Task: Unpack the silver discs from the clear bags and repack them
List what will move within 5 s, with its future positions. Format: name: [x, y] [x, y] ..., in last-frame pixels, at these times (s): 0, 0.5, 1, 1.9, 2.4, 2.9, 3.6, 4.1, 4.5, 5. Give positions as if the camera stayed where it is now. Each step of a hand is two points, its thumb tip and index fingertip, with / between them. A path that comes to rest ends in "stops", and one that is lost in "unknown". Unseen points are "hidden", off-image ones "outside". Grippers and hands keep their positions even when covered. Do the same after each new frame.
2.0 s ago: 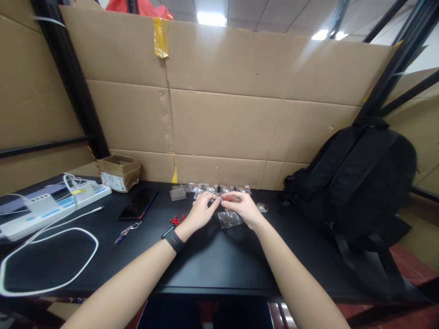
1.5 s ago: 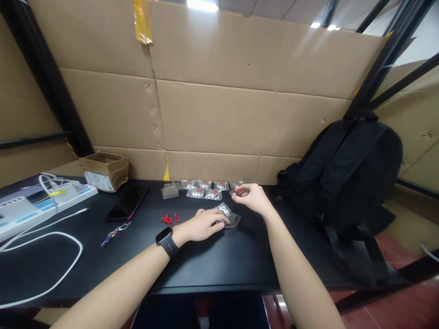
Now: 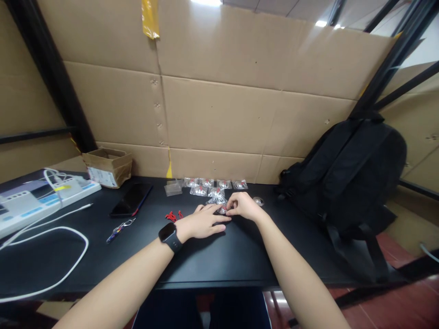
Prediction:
clear plastic bag: [219, 207] [225, 214] [225, 209] [221, 209] [222, 202] [232, 196] stops
clear plastic bag: hidden hidden hidden hidden hidden hidden hidden hidden [167, 182] [208, 208]
silver disc: [224, 210] [226, 202] [223, 206] [220, 209] [222, 202] [232, 195] stops
left hand: [225, 228]/[231, 220] [221, 226]/[228, 220] [218, 210]/[218, 211] [212, 204]/[218, 205] [218, 207]/[216, 210] [205, 193]/[204, 199] [182, 196]/[178, 193] [182, 192]/[176, 190] [169, 176]/[168, 180] [199, 194]/[195, 197]
right hand: [227, 214]/[228, 210] [223, 207]/[226, 199] [229, 210]/[229, 208] [225, 216]/[220, 210] [225, 205]/[223, 200] [235, 200]/[234, 190] [243, 192]/[243, 187] [252, 192]/[251, 188] [255, 202]/[253, 192] [258, 205]/[254, 196]

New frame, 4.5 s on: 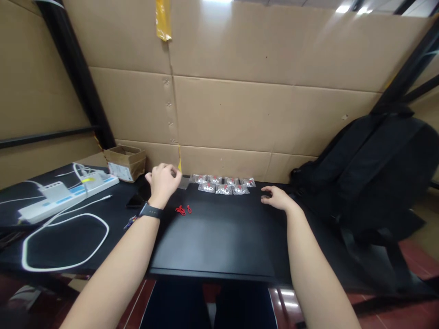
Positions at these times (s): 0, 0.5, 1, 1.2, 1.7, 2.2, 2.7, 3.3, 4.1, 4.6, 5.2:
clear plastic bag: [177, 176] [214, 203] stops
silver disc: hidden [265, 198] [265, 193] [260, 186] [242, 185] [223, 189] [223, 189] [221, 191] [225, 190] [225, 195] [197, 199]
small red clip: hidden hidden hidden [190, 212] [199, 205] [219, 190] [220, 190] [220, 192] [229, 199] [228, 198] hidden
left hand: [179, 172]/[178, 176] [206, 190]/[203, 193] [191, 213]/[195, 209] [190, 214]/[194, 211] [198, 204]/[197, 204] [220, 191]/[221, 191] [220, 190]/[220, 191] [218, 191]/[221, 191] [219, 186]/[222, 189] [230, 202]/[230, 202] [196, 194]/[196, 197]
right hand: [263, 201]/[261, 191] [266, 204]/[262, 195] [264, 196]/[262, 189] [258, 192]/[257, 184] [239, 192]/[239, 181] [222, 196]/[222, 183] [222, 197]/[224, 184] [222, 195]/[224, 191] [230, 199]/[230, 200] [229, 199]/[229, 200] [260, 197]/[258, 192]

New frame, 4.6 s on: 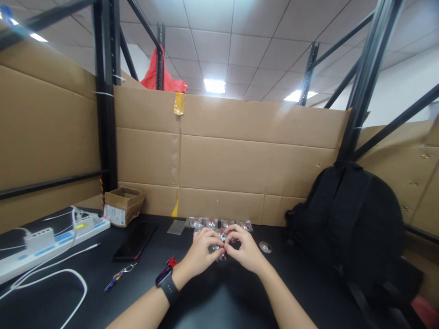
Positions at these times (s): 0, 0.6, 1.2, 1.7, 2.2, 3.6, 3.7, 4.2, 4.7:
silver disc: [221, 242] [192, 247] [190, 250] [190, 250] hidden hidden hidden hidden hidden
silver disc: [265, 247] [265, 247] [264, 244] [262, 244] [235, 230] [219, 232] [219, 232] [217, 232] [216, 233]
small red clip: hidden hidden [174, 261] [178, 253] [213, 233] [215, 233] [214, 234] [219, 229] [219, 230]
left hand: [226, 250]/[226, 250] [191, 241]/[190, 245] [171, 258]/[176, 255] [176, 251]/[176, 252] [214, 235]/[212, 232] [217, 234]/[218, 231] [217, 234]/[218, 232] [220, 233]/[220, 231] [221, 237]/[222, 232]
right hand: [225, 247]/[225, 248] [258, 244]/[255, 237] [267, 252]/[261, 241] [264, 248]/[262, 240] [236, 234]/[240, 223] [220, 237]/[220, 229] [221, 237]/[221, 228] [220, 239]/[221, 231] [221, 239]/[223, 232]

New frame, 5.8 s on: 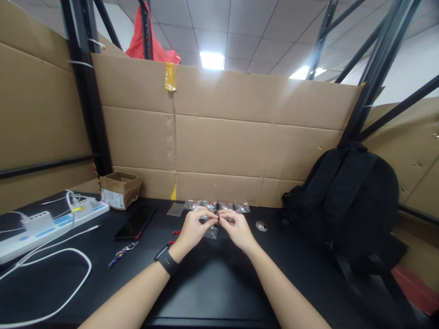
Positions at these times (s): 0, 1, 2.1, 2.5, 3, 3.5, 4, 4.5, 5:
clear plastic bag: [211, 233] [211, 233] [211, 233] [211, 233] [211, 233] [211, 233] [211, 233] [211, 233] [226, 230]
silver disc: hidden hidden [193, 223] [210, 222] [207, 215] [215, 217] [216, 216] [228, 213] [238, 218]
silver disc: [219, 217] [231, 219] [242, 233] [234, 214] [227, 217] [220, 217] [218, 216] [229, 213] [240, 218]
small red clip: [218, 217] [225, 223] [243, 231] [232, 214] [224, 218] [219, 217] [218, 214] [228, 213] [241, 216]
left hand: [217, 220]/[218, 219] [212, 235]/[220, 214] [193, 219]/[193, 223] [210, 221]/[211, 225] [209, 212]/[211, 212] [215, 217]/[216, 215] [214, 216]/[215, 214] [209, 214]/[212, 214] [224, 246]/[231, 239]
right hand: [219, 219]/[216, 219] [229, 220]/[228, 221] [246, 232]/[243, 234] [233, 214]/[232, 214] [228, 218]/[225, 219] [222, 217]/[221, 218] [217, 221]/[216, 209] [221, 217]/[223, 202] [238, 226]/[237, 217]

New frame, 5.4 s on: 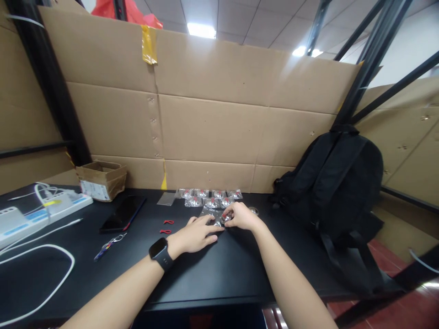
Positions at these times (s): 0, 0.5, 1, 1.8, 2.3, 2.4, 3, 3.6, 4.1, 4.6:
silver disc: [225, 218] [221, 221] [218, 223] [212, 219] [210, 215] [214, 215] [211, 217] stops
silver disc: [226, 218] [222, 221] [219, 223] [212, 219] [211, 215] [215, 215] [212, 217] stops
small red clip: [227, 218] [223, 219] [218, 221] hidden hidden hidden hidden hidden hidden hidden
left hand: [217, 237]/[225, 230] [214, 240]/[225, 232] [207, 235]/[221, 233] [196, 238]/[213, 232] [194, 240]/[211, 238] [199, 234]/[210, 229] [205, 223]/[203, 224] [202, 220]/[201, 228] [203, 219]/[207, 215] [206, 226]/[208, 217]
right hand: [227, 226]/[224, 218] [224, 224]/[220, 219] [222, 228]/[221, 226] [215, 225]/[216, 222] [211, 220]/[214, 215] [212, 220]/[215, 214] [218, 221]/[219, 221] [219, 214]/[221, 221] [224, 220]/[210, 218] [217, 223]/[211, 218]

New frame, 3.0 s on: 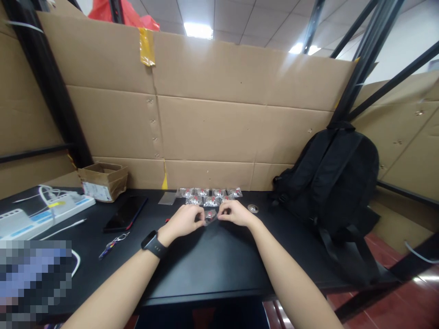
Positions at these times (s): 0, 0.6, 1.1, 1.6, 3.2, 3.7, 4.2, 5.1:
left hand: [205, 221]/[203, 222] [202, 218]/[202, 226] [203, 217]/[207, 213] [206, 223]/[208, 215] unknown
right hand: [218, 218]/[219, 218] [219, 211]/[221, 219] [224, 218]/[211, 216] [217, 220]/[211, 215] [215, 213]/[215, 212] [216, 213]/[215, 211] [214, 213]/[214, 211] [211, 211]/[214, 209]

